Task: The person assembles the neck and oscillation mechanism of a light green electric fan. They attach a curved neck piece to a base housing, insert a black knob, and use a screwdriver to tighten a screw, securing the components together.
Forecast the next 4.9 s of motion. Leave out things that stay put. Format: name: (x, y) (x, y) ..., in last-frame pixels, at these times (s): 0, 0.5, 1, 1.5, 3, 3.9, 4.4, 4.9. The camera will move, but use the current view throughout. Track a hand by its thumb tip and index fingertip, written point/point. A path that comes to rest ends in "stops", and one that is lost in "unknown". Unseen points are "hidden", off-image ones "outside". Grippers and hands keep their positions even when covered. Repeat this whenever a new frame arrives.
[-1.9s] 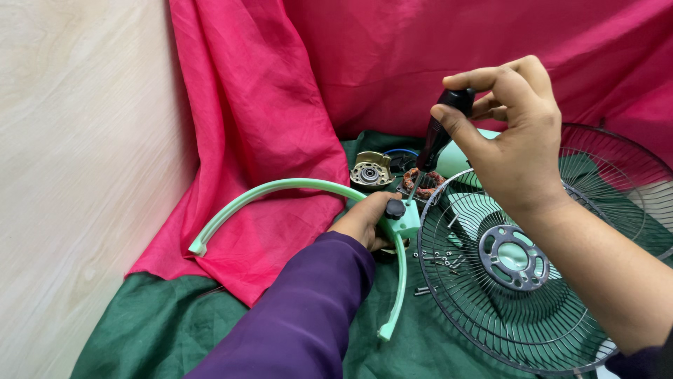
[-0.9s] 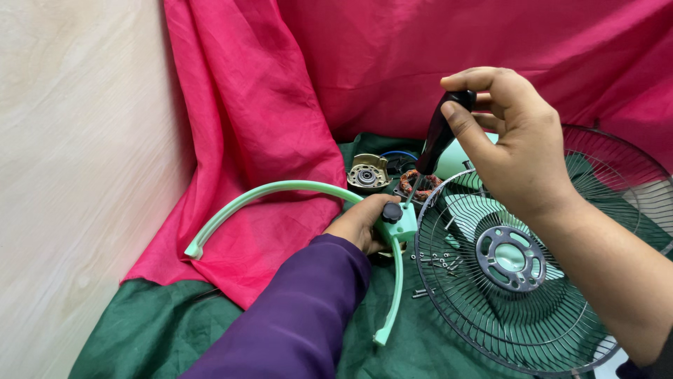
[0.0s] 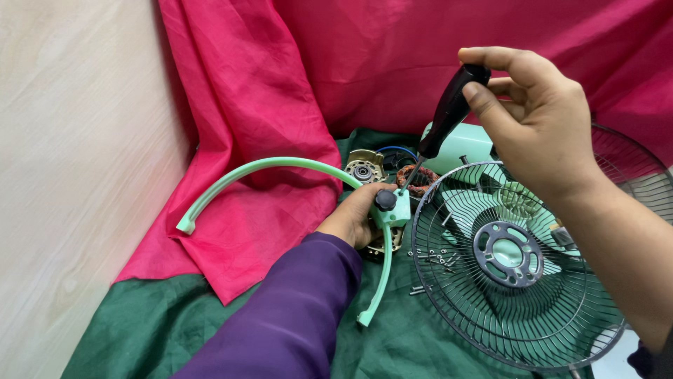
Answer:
light green curved fan neck with housing and black knob: (318, 166) (317, 169) (318, 168) (317, 174) (320, 176) (302, 133) (310, 77) (318, 63)
black-handled screwdriver: (437, 132) (429, 135) (430, 139) (425, 144) (433, 138) (474, 146) (487, 151) (520, 155)
left hand: (391, 185)/(396, 193) (392, 187)/(397, 192) (393, 188)/(394, 190) (388, 185)/(391, 187) (390, 184)/(389, 189) (379, 157)/(361, 162) (399, 124)/(386, 118) (409, 135)/(398, 123)
right hand: (471, 95)/(468, 63) (454, 92)/(452, 68) (437, 102)/(459, 81) (435, 113)/(446, 90) (459, 111)/(443, 67) (497, 153)/(487, 128) (502, 175)/(508, 150) (536, 142)/(537, 181)

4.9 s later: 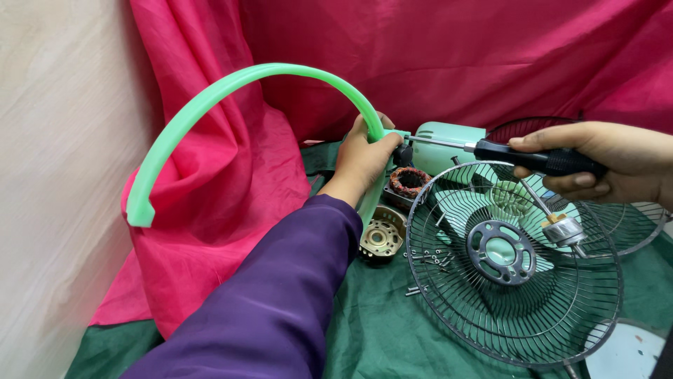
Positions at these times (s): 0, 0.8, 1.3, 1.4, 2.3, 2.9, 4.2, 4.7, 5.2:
light green curved fan neck with housing and black knob: (305, 71) (310, 56) (303, 55) (308, 50) (319, 150) (311, 174) (322, 174) stops
black-handled screwdriver: (505, 154) (481, 173) (490, 195) (492, 198) (500, 193) (480, 217) (463, 261) stops
left hand: (397, 138)/(386, 127) (401, 143)/(388, 110) (398, 154)/(388, 130) (398, 156)/(391, 130) (382, 161)/(372, 162) (362, 164)/(374, 174) (381, 166)/(372, 169) (379, 166)/(373, 170) (378, 160)/(370, 167)
right hand: (519, 140)/(522, 178) (467, 186)/(488, 171) (483, 170)/(483, 202) (492, 176)/(487, 205) (502, 227)/(486, 199) (472, 235)/(464, 214) (433, 215)/(439, 208) (418, 222)/(420, 213) (401, 193)/(405, 181)

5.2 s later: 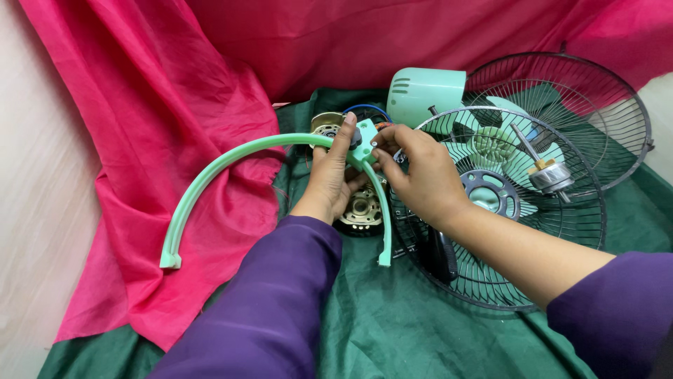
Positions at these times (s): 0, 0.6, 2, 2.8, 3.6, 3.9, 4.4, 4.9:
light green curved fan neck with housing and black knob: (294, 138) (307, 112) (323, 69) (326, 91) (323, 89) (329, 88) stops
small silver screw: (373, 143) hidden (446, 91) (449, 92) (446, 93) (438, 95) (440, 87) (439, 88)
left hand: (349, 121)/(344, 128) (370, 78)/(385, 109) (435, 103)/(387, 88) (428, 114)/(391, 106) (429, 104)/(389, 103) (430, 97)/(390, 101) (432, 98)/(398, 102) (429, 97)/(396, 100)
right hand: (376, 155)/(379, 142) (401, 114)/(407, 95) (447, 91)/(467, 78) (446, 93)/(467, 83) (446, 91)/(464, 78) (437, 99)/(455, 90) (443, 89)/(457, 83) (441, 79)/(460, 75)

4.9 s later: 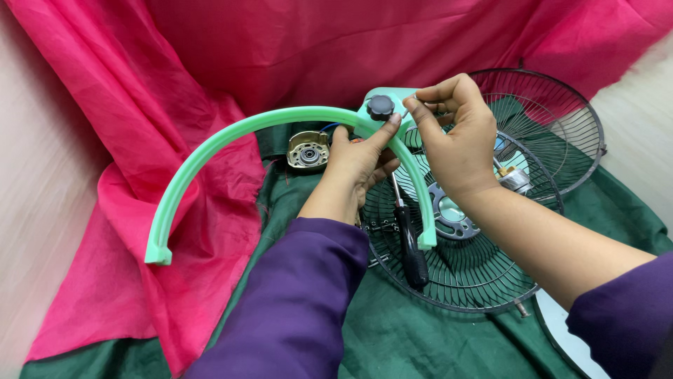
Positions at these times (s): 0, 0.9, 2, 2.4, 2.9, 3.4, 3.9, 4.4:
light green curved fan neck with housing and black knob: (305, 114) (321, 133) (308, 133) (309, 117) (316, 127) (311, 141) (312, 136) (301, 102)
left hand: (398, 118)/(369, 120) (401, 154)/(398, 145) (394, 117)/(383, 136) (378, 102)/(388, 126) (373, 100)/(391, 126) (364, 116)/(394, 144) (361, 113)/(393, 145) (399, 138)/(385, 129)
right hand: (408, 103)/(425, 99) (401, 142)/(409, 134) (393, 141)/(404, 137) (401, 142)/(403, 131) (401, 143)/(402, 128) (403, 163)/(397, 140) (398, 160)/(394, 146) (405, 140)/(409, 133)

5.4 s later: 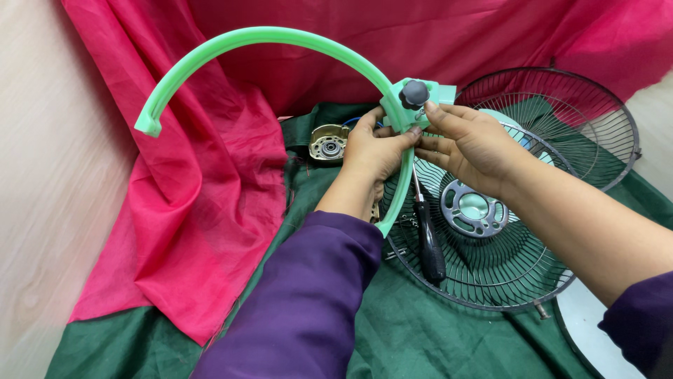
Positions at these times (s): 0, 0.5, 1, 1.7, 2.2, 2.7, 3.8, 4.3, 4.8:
light green curved fan neck with housing and black knob: (316, 42) (322, 49) (322, 44) (325, 52) (325, 54) (324, 53) (355, 96) (349, 100) (335, 76)
small silver screw: (420, 114) (416, 115) (463, 105) (426, 106) hidden hidden hidden hidden hidden
left hand: (418, 129)/(390, 107) (418, 125)/(394, 102) (417, 121)/(390, 92) (427, 121)/(404, 105) (427, 124)/(403, 113) (431, 126)/(402, 113) (447, 98)/(438, 117) (428, 86)/(409, 130) (444, 89)/(402, 124)
right hand: (432, 102)/(412, 111) (426, 117)/(434, 105) (473, 89)/(477, 71) (435, 95)/(442, 87) (437, 114)/(439, 102) (443, 128)/(438, 115) (449, 106)/(429, 111) (429, 123)/(427, 93) (425, 111)/(408, 107)

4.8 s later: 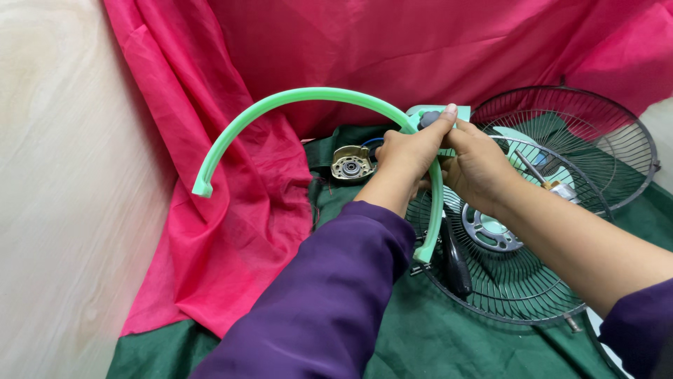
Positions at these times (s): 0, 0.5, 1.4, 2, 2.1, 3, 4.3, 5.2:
light green curved fan neck with housing and black knob: (352, 97) (344, 69) (323, 76) (332, 48) (355, 48) (343, 49) (312, 138) (293, 132)
left hand: (455, 106)/(415, 139) (429, 87)/(429, 118) (417, 109)/(387, 129) (441, 107)/(407, 120) (433, 114)/(400, 117) (363, 59)/(359, 73) (365, 176)/(375, 180) (359, 174)/(337, 153)
right hand: (438, 127)/(422, 124) (440, 113)/(425, 113) (433, 121)/(415, 133) (442, 101)/(423, 118) (438, 114)/(421, 129) (435, 47)/(423, 56) (394, 204)/(367, 191) (397, 284)/(382, 254)

